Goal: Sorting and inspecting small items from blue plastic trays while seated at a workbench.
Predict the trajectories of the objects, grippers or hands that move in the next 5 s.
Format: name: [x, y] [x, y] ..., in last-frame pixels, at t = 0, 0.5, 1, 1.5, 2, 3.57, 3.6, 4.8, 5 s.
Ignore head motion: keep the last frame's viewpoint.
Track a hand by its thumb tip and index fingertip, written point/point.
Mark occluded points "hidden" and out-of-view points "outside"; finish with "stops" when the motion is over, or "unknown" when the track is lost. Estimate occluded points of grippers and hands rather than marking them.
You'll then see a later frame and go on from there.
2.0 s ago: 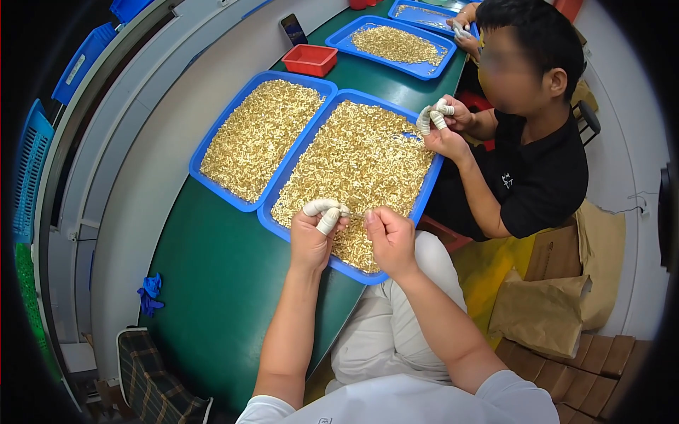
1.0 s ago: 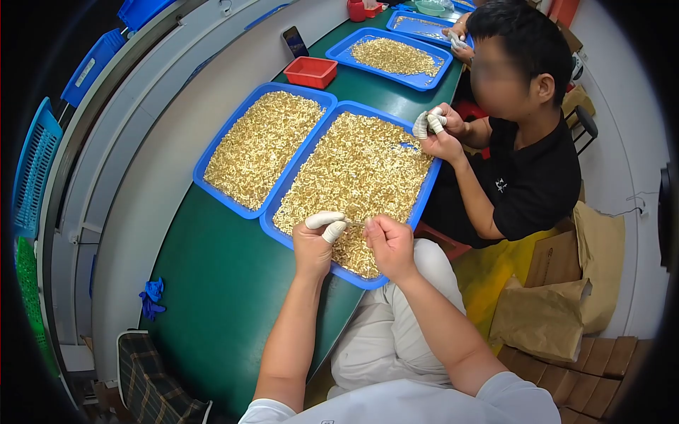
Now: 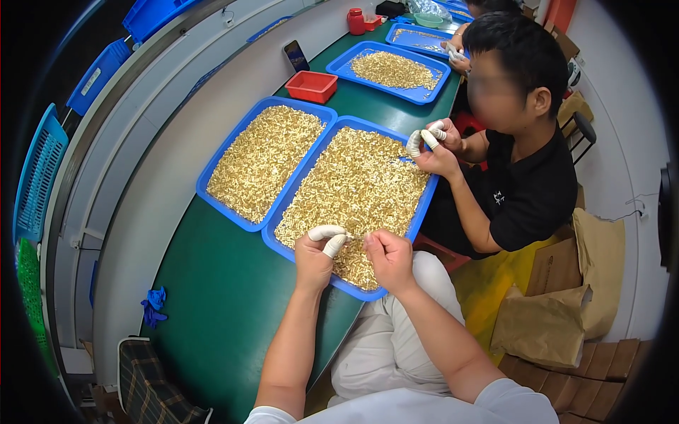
thin metal pin: [358, 236] [355, 239] [360, 237] [370, 236] [359, 234] [354, 216] [356, 221] [356, 232] [354, 230]
left hand: [343, 235]/[342, 228] [339, 234]/[337, 229] [352, 237]/[351, 231] [359, 235]/[356, 232] [339, 232]/[339, 225] [334, 224]/[336, 218] [333, 224]/[337, 219] [349, 234]/[346, 228] [354, 234]/[353, 228]
right hand: [368, 234]/[367, 247] [366, 234]/[365, 248] [369, 233]/[367, 246] [382, 227]/[374, 240] [370, 231]/[366, 244] [362, 198]/[361, 218] [364, 201]/[363, 221] [361, 223]/[363, 244] [360, 219]/[361, 240]

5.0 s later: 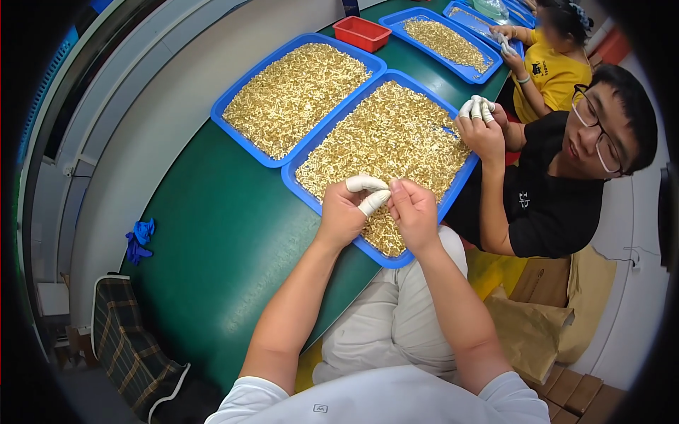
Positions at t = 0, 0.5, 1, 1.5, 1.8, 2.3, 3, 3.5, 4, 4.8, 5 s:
thin metal pin: [388, 189] [332, 84] [362, 133] [387, 178] [388, 179] hidden hidden hidden [409, 191] [394, 195] [398, 195]
left hand: [386, 193]/[386, 186] [385, 192]/[386, 184] [376, 181]/[375, 173] [377, 181]/[377, 172] [385, 187]/[386, 178] [379, 174]/[387, 166] [384, 182]/[382, 170] [382, 198]/[385, 187] [375, 188]/[374, 180] [376, 184]/[381, 180] [383, 186]/[386, 183]
right hand: [398, 179]/[393, 202] [353, 70]/[370, 92] [386, 127]/[387, 158] [396, 168]/[393, 195] [393, 171]/[390, 197] [423, 116]/[415, 145] [434, 154]/[425, 182] [434, 183]/[422, 205] [426, 187]/[414, 207] [408, 193]/[402, 208] [410, 192]/[403, 208]

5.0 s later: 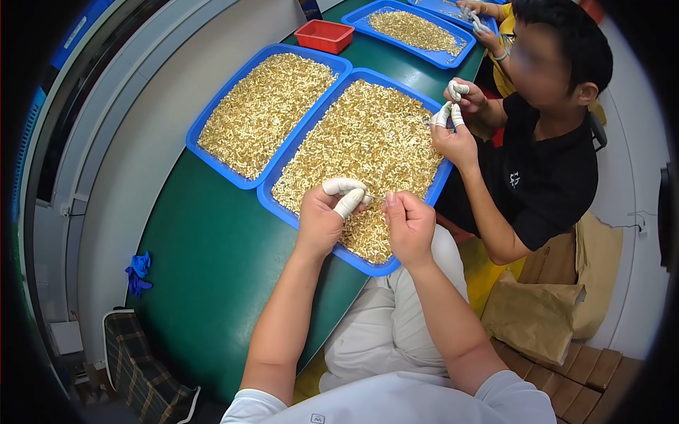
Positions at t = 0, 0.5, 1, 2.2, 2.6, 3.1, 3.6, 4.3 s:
left hand: [361, 192]/[364, 188] [358, 194]/[360, 191] [361, 200]/[355, 186] [351, 198]/[354, 193] [348, 199]/[350, 193] [351, 198]/[352, 198] [369, 208]/[367, 198] [348, 194]/[346, 185]
right hand: [389, 194]/[385, 211] [389, 195]/[385, 213] [395, 194]/[388, 211] [389, 195]/[385, 215] [382, 199]/[381, 216] stops

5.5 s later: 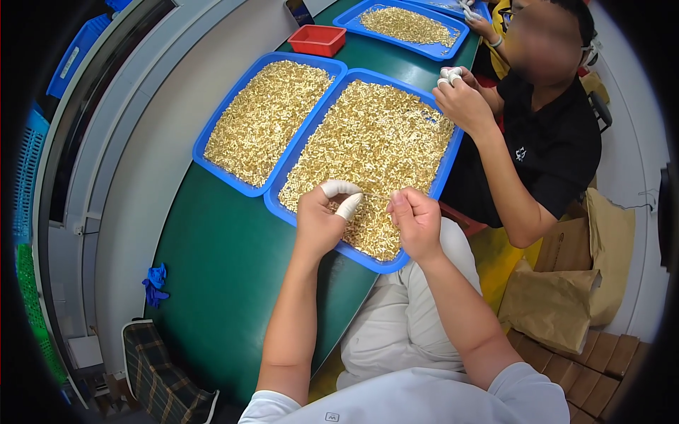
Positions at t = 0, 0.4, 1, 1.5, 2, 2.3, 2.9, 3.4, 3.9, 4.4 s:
thin metal pin: [383, 198] [379, 199] [385, 188] [281, 110] [398, 172] [394, 182] [381, 194] [376, 198] stops
left hand: [359, 199]/[359, 191] [360, 197]/[360, 187] [370, 196]/[368, 184] [369, 186]/[374, 187] [384, 213]/[380, 188] [381, 214]/[384, 205] [353, 191]/[353, 185] [355, 194]/[355, 188] [357, 196]/[357, 193] [363, 192]/[363, 189]
right hand: [395, 192]/[393, 213] [393, 194]/[390, 212] [397, 173]/[393, 197] [288, 109]/[305, 118] [409, 165]/[399, 187] [408, 180]/[398, 197] [395, 190]/[391, 208] stops

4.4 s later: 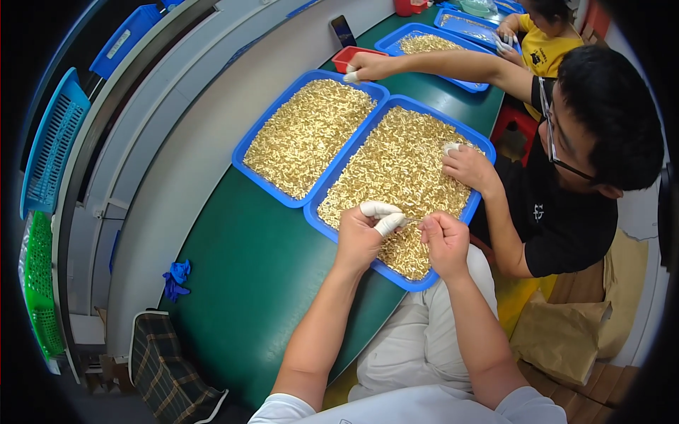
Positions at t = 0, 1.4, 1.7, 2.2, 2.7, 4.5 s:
left hand: [399, 213]/[400, 210] [404, 217]/[403, 213] [415, 226]/[414, 217] [400, 229]/[396, 220] [394, 217]/[396, 208] [388, 216]/[386, 204]

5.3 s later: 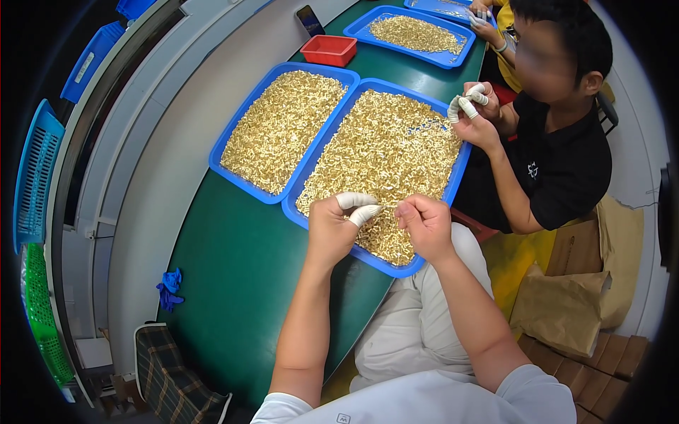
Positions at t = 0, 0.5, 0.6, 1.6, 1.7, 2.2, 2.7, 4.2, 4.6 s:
thin metal pin: [388, 206] [393, 204] [391, 205] [380, 207] [379, 210] [390, 212] [303, 118] [391, 201] [381, 214]
left hand: [373, 207]/[372, 201] [376, 209]/[364, 198] [370, 216]/[362, 205] [367, 210]/[369, 201] [364, 212]/[368, 203] [379, 210]/[379, 212] [353, 187]/[373, 197] [372, 208]/[372, 200] [376, 215]/[377, 209]
right hand: [400, 201]/[398, 214] [407, 197]/[401, 212] [406, 196]/[400, 211] [393, 202]/[395, 216] [392, 203]/[395, 217] [396, 204]/[399, 222] [321, 110]/[338, 130] [404, 198]/[405, 215] [394, 206]/[400, 220]

